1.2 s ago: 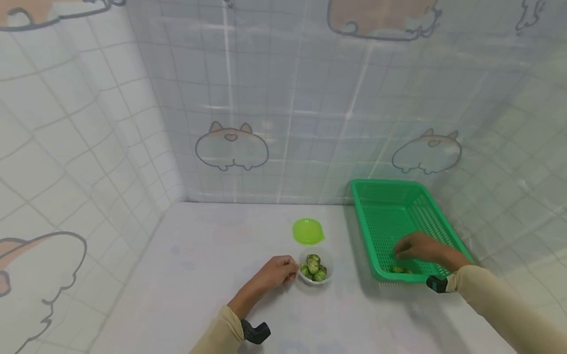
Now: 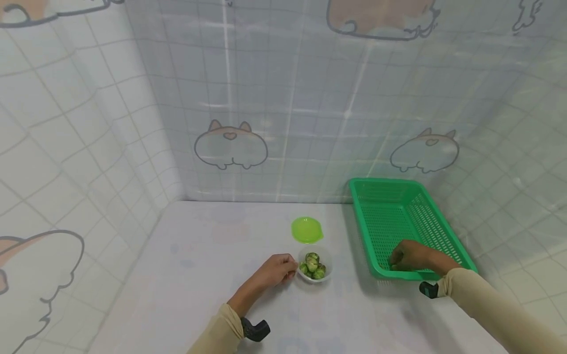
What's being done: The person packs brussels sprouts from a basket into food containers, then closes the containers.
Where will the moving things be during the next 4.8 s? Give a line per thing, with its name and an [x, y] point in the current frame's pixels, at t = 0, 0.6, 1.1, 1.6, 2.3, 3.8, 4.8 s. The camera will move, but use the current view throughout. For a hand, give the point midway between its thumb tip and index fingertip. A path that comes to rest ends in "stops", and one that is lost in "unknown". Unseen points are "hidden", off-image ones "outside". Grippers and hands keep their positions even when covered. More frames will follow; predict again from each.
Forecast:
small green brussels sprout: [392, 258] [390, 250] [381, 233] [361, 230] [333, 243] [323, 265] [326, 267]
right hand: [385, 270] [383, 253] [373, 233] [355, 231] [326, 246] [314, 269] [366, 239]

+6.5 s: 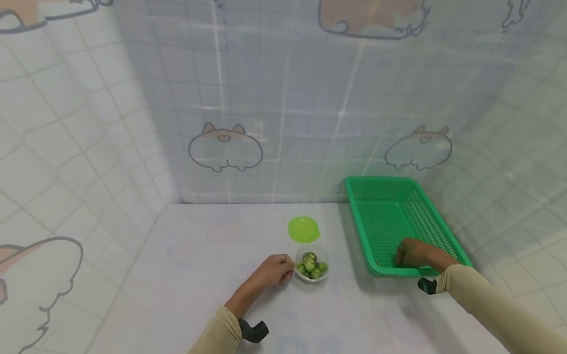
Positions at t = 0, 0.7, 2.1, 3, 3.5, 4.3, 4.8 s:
small green brussels sprout: hidden [395, 249] [346, 239] [322, 253] stops
right hand: [394, 268] [390, 251] [337, 239] [311, 256] [309, 259] [306, 261] [319, 247]

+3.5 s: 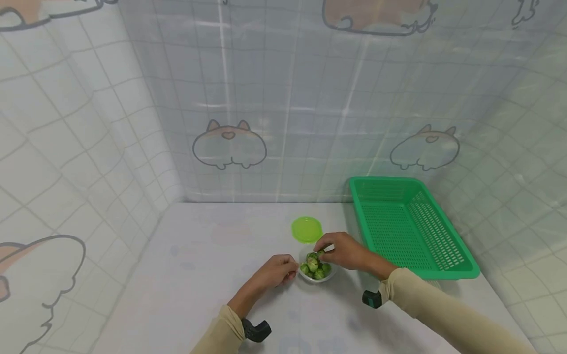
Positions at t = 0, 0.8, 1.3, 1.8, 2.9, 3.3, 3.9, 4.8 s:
right hand: [311, 257] [308, 259] [321, 245] [357, 229] [382, 265] [379, 266] [374, 267] [374, 239]

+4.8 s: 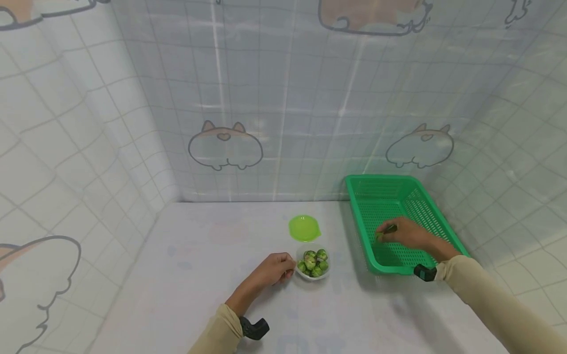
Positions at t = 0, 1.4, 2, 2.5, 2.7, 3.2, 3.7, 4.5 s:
small green brussels sprout: [380, 237] [345, 230] [334, 240] [321, 260] [314, 264] [313, 270] stops
right hand: [371, 238] [339, 232] [326, 244] [312, 262] [309, 267] [304, 275] [304, 276] [309, 261]

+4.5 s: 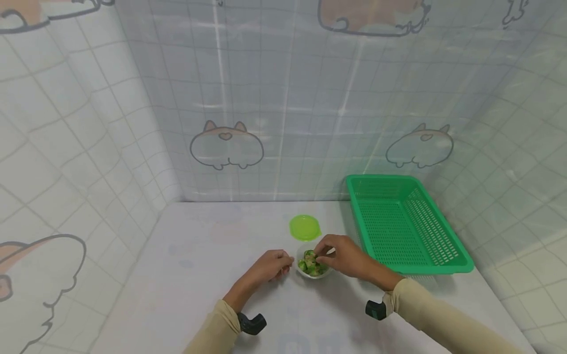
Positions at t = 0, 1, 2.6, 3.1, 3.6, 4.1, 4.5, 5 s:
lime green plastic lid: [305, 227] [305, 227] [304, 222] [304, 223] [304, 220] [310, 222] [317, 226] [321, 230]
left hand: [283, 265] [275, 224] [280, 226] [276, 225] [280, 220] [285, 219] [290, 222] [293, 225]
right hand: [309, 260] [322, 225] [316, 225] [318, 223] [314, 218] [320, 222] [325, 227] [330, 231]

